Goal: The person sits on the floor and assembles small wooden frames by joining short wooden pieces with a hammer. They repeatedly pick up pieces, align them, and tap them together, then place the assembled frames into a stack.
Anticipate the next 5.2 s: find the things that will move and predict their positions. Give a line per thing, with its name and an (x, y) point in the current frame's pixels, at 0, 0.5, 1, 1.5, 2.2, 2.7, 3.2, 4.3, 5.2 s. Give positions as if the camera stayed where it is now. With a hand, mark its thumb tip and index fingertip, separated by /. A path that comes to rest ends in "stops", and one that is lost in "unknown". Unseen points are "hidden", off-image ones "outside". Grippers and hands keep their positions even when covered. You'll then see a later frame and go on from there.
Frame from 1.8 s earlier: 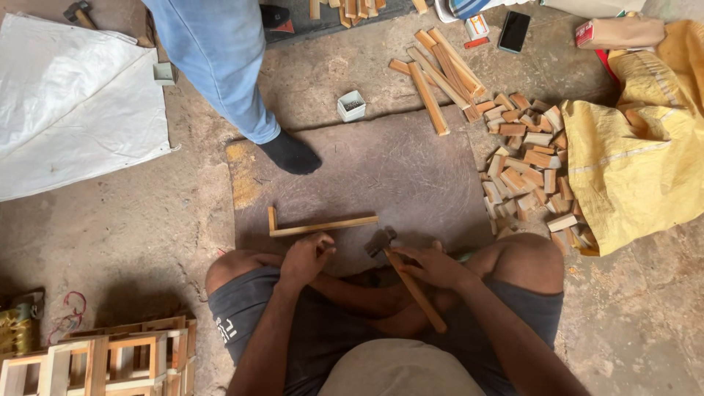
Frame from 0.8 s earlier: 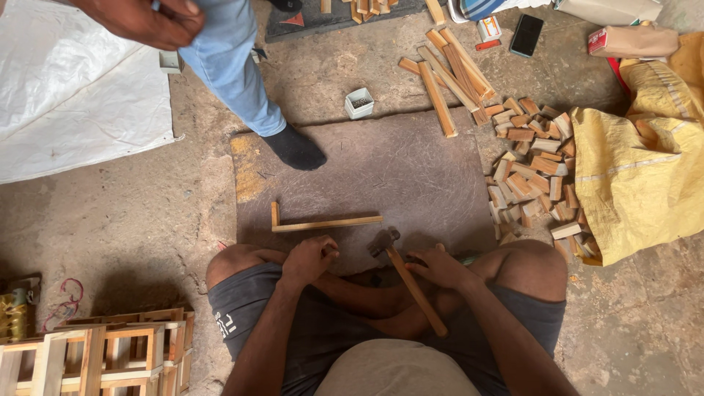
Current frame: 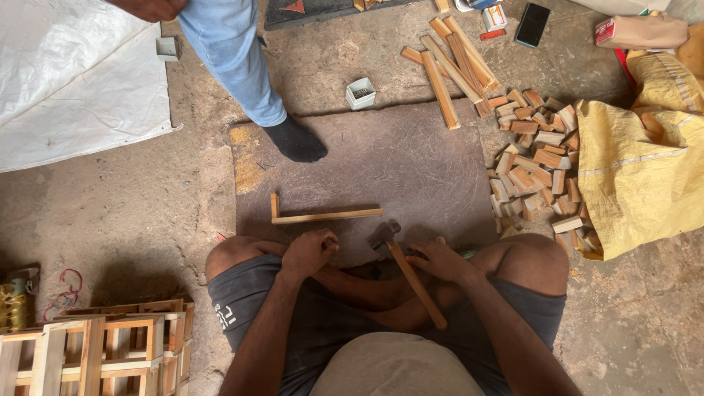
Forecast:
L-shaped wooden frame piece: (326, 216) (326, 216) (326, 216) (326, 216) (326, 216) (332, 216) (266, 198) (274, 205) (301, 216)
small wooden block: hidden hidden hidden hidden hidden (505, 160) (457, 187) (385, 225) (358, 216)
left hand: (337, 248)/(334, 241) (338, 248)/(335, 241) (337, 248)/(334, 242) (339, 247)/(332, 244) (348, 242)/(340, 242) (352, 221)/(344, 208) (264, 188)/(270, 179) (234, 183)/(250, 168) (362, 219)/(360, 199)
right hand: (409, 259)/(410, 245) (409, 259)/(410, 246) (408, 258)/(409, 245) (409, 258)/(411, 248) (497, 182)/(489, 178) (498, 167)/(514, 155) (469, 192)/(454, 181) (382, 231)/(383, 213) (359, 221)/(362, 204)

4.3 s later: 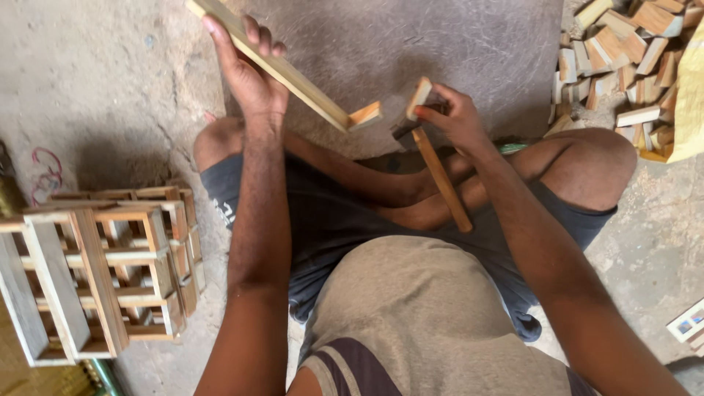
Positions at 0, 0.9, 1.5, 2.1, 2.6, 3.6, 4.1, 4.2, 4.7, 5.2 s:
hammer with wooden handle: (437, 173) (437, 173) (437, 173) (505, 144) (469, 161) (469, 161) (469, 161) (474, 155) (470, 143) (510, 88)
L-shaped wooden frame piece: (273, 66) (310, 83) (310, 88) (311, 94) (354, 65) (370, 69) (330, 76) (340, 82) stops
small wooden block: (419, 99) (383, 84) (384, 89) hidden hidden (298, 67) (279, 74) (281, 81) stops
pale orange wooden slat: hidden hidden hidden hidden hidden (399, 125) (345, 54) (352, 67) (348, 69) (347, 73)
left hand: (211, 31)/(231, 4) (392, 91)/(392, 61) (390, 93)/(390, 66) (386, 98)/(390, 37) (369, 71)/(356, 29) (455, 142)/(471, 96) (425, 68)/(413, 38) (427, 75)/(426, 43) (420, 75)/(418, 45) (419, 80)/(419, 5)
right hand: (417, 109)/(419, 83) (387, 92)/(392, 68) (394, 114)/(408, 73) (455, 142)/(464, 116) (464, 128)/(477, 114) (479, 133)/(490, 99) (440, 137)/(448, 111) (434, 133)/(445, 106) (432, 139)/(433, 146) (463, 117)/(472, 104)

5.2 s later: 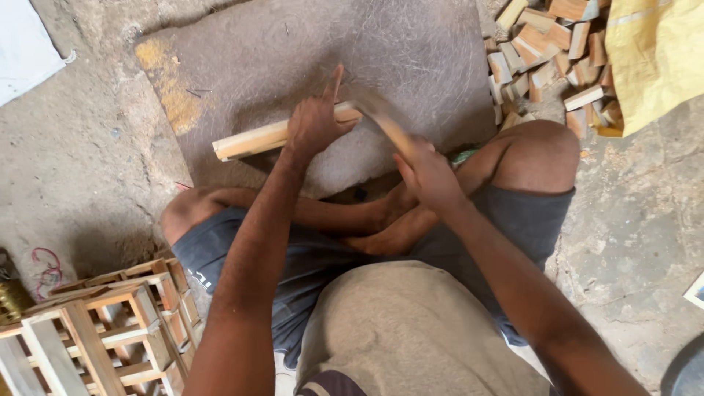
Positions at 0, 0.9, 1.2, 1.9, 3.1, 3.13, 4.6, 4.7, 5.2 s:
hammer with wooden handle: (398, 137) (407, 158) (416, 141) (480, 182) (391, 185) stops
L-shaped wooden frame piece: (280, 143) (262, 140) (264, 132) (265, 135) (71, 311) (50, 332) outside outside hidden
small wooden block: (222, 157) hidden hidden hidden (198, 365) (184, 376) outside hidden hidden
pale orange wooden slat: (286, 132) (262, 130) (271, 121) (270, 125) (96, 286) (68, 305) outside outside hidden
left hand: (356, 122)/(335, 60) (336, 141)/(326, 101) (336, 124)/(328, 102) (338, 123)/(330, 100) (75, 323)/(99, 227) (62, 341)/(84, 243) (112, 283)/(117, 279) (190, 223)/(192, 243) (305, 189)/(296, 193)
right hand: (392, 154)/(396, 141) (396, 164)/(404, 170) (398, 150)/(404, 166) (414, 173)/(426, 149) (315, 288)/(300, 258) (321, 278)/(308, 250) (349, 228)/(344, 208) (347, 230)/(341, 210) (390, 193)/(396, 176)

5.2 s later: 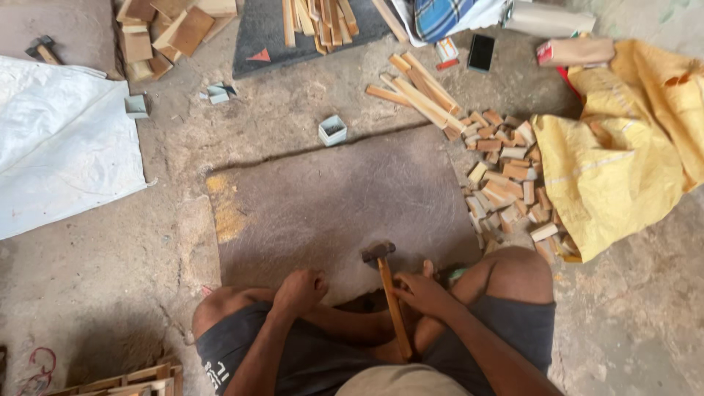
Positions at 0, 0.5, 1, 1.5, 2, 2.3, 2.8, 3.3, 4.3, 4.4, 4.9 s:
bundle of wooden slats: (420, 92) (420, 92) (420, 92) (416, 78) (416, 86) (427, 77) (318, 192) (318, 211) (208, 239) (199, 235) (203, 234)
left hand: (321, 281)/(313, 285) (325, 265)/(320, 265) (321, 265)/(317, 265) (320, 277)/(316, 276) (320, 272)/(314, 274) (323, 260)/(319, 264) (349, 232)/(327, 206) (338, 233)/(320, 211) (213, 240)/(194, 238) (208, 238)/(199, 239) (215, 243)/(196, 244)
right hand: (392, 289)/(396, 278) (413, 254)/(418, 243) (415, 124)/(440, 89) (426, 117)/(448, 90) (430, 123)/(445, 96) (442, 116)/(451, 102) (340, 248)/(344, 212) (317, 263)/(322, 227) (431, 265)/(416, 260) (425, 266)/(412, 261) (419, 265)/(410, 260)

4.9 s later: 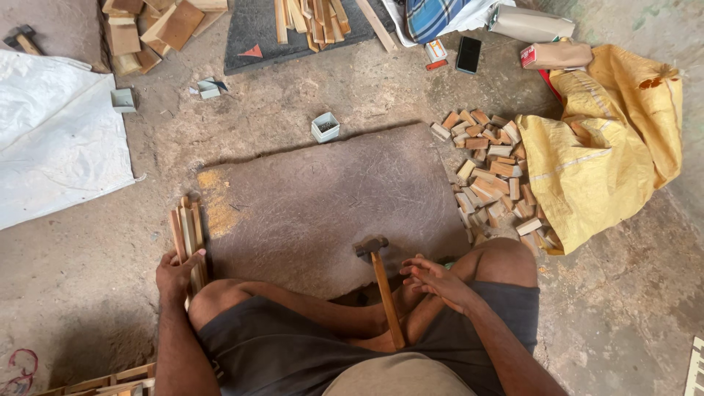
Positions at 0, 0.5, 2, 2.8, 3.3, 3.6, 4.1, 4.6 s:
reddish wooden slat: hidden (126, 194) (277, 241) (286, 231) (280, 229) (273, 230) (285, 249) (290, 249)
small wooden block: hidden hidden hidden (481, 186) (363, 255) (347, 241) (341, 238) (341, 237)
left hand: (202, 254)/(181, 255) (153, 206)/(146, 211) (266, 214)/(276, 208) (267, 208)/(285, 202) (254, 213)/(261, 205) (256, 209)/(254, 200) (339, 246)/(331, 226) (337, 245)/(334, 227)
right hand: (415, 270)/(405, 265) (402, 276)/(399, 264) (434, 249)/(434, 232) (469, 203)/(474, 201) (369, 257)/(363, 250) (345, 253)/(344, 233) (337, 248)/(335, 232) (344, 254)/(343, 226)

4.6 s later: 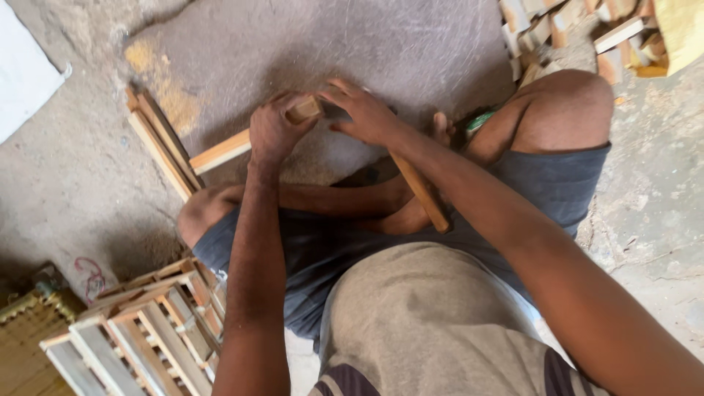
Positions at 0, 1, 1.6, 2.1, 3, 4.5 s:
hammer with wooden handle: (411, 176) (392, 143) (408, 172) (408, 172) (408, 172) (395, 122)
reddish wooden slat: (255, 136) (148, 75) (289, 147) (286, 144) (256, 130) (241, 122)
small wooden block: (317, 108) hidden (225, 125) (219, 123) stops
small wooden block: hidden hidden outside (456, 30) (331, 104) hidden
left hand: (317, 116)/(309, 91) (151, 114)/(152, 90) (231, 132)/(220, 140) (308, 146)/(293, 114) (326, 117)/(314, 87) (321, 114)/(302, 75)
right hand: (332, 123)/(324, 84) (394, 164)/(403, 157) (528, 13)/outside (480, 25)/outside (327, 114)/(317, 89) (392, 153)/(400, 136)

